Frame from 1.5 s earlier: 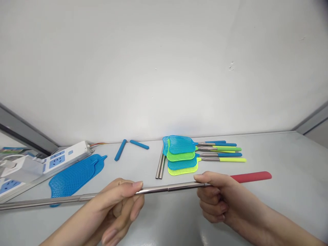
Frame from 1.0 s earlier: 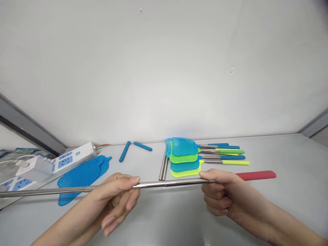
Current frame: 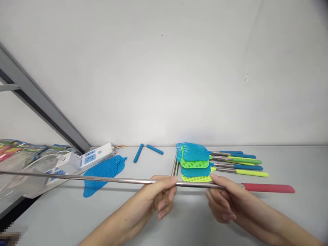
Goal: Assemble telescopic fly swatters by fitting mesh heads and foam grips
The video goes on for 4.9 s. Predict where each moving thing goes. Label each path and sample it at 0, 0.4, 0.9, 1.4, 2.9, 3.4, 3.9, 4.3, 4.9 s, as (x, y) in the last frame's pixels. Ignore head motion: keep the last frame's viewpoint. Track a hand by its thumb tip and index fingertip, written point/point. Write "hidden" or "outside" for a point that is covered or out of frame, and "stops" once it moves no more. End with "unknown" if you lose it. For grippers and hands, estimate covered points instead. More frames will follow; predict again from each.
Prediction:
red telescopic fly swatter: (120, 180) (127, 177) (136, 182) (136, 176) (131, 170) (131, 168) (132, 173) (129, 176) (125, 178)
left hand: (177, 177)/(173, 202) (201, 175)/(206, 203) (201, 179)/(206, 206) (200, 174)/(207, 201) (198, 172)/(194, 195) (195, 169)/(183, 189) (185, 174)/(175, 195) (176, 176)/(159, 196) (164, 176)/(145, 195)
right hand: (213, 174)/(231, 207) (215, 172)/(232, 206) (213, 174)/(230, 208) (213, 174)/(228, 205) (215, 173)/(229, 200) (217, 172)/(233, 193) (216, 178)/(235, 195) (212, 179)/(231, 197) (214, 180)/(232, 197)

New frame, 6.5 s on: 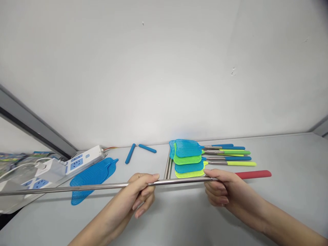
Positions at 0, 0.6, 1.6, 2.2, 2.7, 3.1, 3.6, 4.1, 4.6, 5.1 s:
red telescopic fly swatter: (102, 187) (103, 185) (105, 186) (109, 186) (108, 188) (109, 192) (110, 195) (107, 192) (108, 187) (121, 183)
left hand: (156, 174)/(138, 198) (158, 173)/(143, 198) (166, 178)/(150, 200) (199, 180)/(190, 210) (188, 174)/(192, 210) (186, 177)/(183, 207) (180, 180)/(175, 210) (187, 174)/(179, 202) (178, 170)/(173, 183) (189, 170)/(189, 185)
right hand: (206, 171)/(225, 189) (206, 168)/(225, 193) (200, 177)/(216, 209) (205, 173)/(215, 220) (202, 176)/(211, 205) (207, 177)/(225, 197) (205, 179)/(223, 195) (206, 171)/(225, 196) (205, 169)/(200, 178) (201, 181)/(195, 183)

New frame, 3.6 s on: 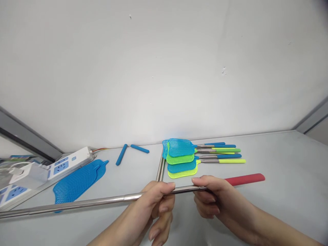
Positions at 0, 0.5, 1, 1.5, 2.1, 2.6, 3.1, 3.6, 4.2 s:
red telescopic fly swatter: (92, 202) (89, 200) (91, 194) (107, 188) (117, 191) (135, 184) (154, 186) (164, 192) (180, 188)
left hand: (170, 182)/(164, 214) (178, 175)/(169, 204) (168, 172)/(164, 185) (180, 171)/(180, 186) (164, 175)/(172, 182) (165, 172)/(173, 182) (140, 175)/(151, 189) (160, 179)/(169, 197) (144, 184)/(148, 206)
right hand: (195, 180)/(213, 195) (197, 172)/(214, 196) (196, 169)/(191, 179) (191, 182)/(185, 183) (192, 179)/(187, 176) (191, 184)/(183, 177) (193, 180)/(187, 175) (186, 186)/(175, 184) (192, 178)/(181, 185)

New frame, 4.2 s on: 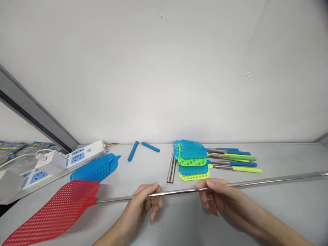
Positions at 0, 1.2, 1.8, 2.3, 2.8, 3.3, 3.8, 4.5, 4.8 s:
red telescopic fly swatter: (195, 190) (210, 201) (208, 202) (210, 203) (211, 204) (214, 208) (213, 210) (221, 205) (222, 208)
left hand: (157, 181)/(161, 204) (186, 192)/(189, 230) (188, 194)/(185, 222) (184, 194)/(183, 221) (187, 194)/(184, 223) (189, 197)/(187, 231) (191, 199)/(196, 234) (163, 182)/(172, 210) (180, 196)/(189, 237)
right hand: (208, 181)/(196, 187) (206, 182)/(207, 223) (206, 184)/(212, 226) (208, 185)/(207, 226) (209, 184)/(208, 228) (205, 190)/(206, 232) (208, 189)/(208, 236) (207, 190)/(214, 225) (210, 192)/(219, 231)

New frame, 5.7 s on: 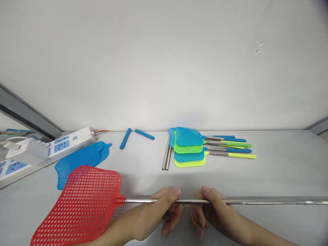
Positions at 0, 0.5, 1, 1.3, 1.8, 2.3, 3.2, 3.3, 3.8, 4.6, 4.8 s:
red telescopic fly swatter: (218, 202) (220, 203) (223, 205) (224, 206) (228, 205) (231, 201) (241, 202) (241, 204) (249, 223) (246, 212) (244, 205)
left hand: (179, 185)/(175, 231) (179, 189)/(177, 232) (184, 192)/(182, 235) (190, 194)/(192, 245) (190, 200)/(197, 235) (184, 186)/(183, 215) (160, 170)/(178, 187) (161, 171)/(179, 188) (168, 182)/(192, 207) (176, 186)/(200, 208) (175, 181)/(195, 198)
right hand: (206, 183)/(203, 225) (204, 185)/(203, 231) (201, 187)/(202, 235) (198, 191)/(205, 238) (194, 202)/(208, 234) (194, 193)/(188, 218) (200, 187)/(203, 228) (200, 189)/(203, 232) (202, 199)/outside (200, 194)/outside (199, 189)/(201, 241)

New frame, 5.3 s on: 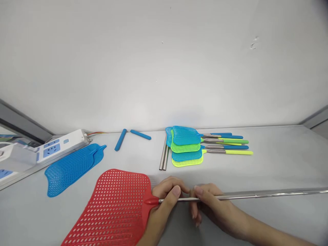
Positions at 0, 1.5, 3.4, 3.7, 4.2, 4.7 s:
red telescopic fly swatter: (238, 196) (248, 184) (253, 184) (253, 182) (253, 180) (250, 180)
left hand: (180, 186)/(188, 196) (155, 169)/(169, 166) unknown
right hand: (195, 187)/(194, 220) (203, 170)/(210, 191) (205, 171)/(197, 211) (201, 169)/(196, 207) (210, 167)/(214, 186) (208, 166)/(214, 185)

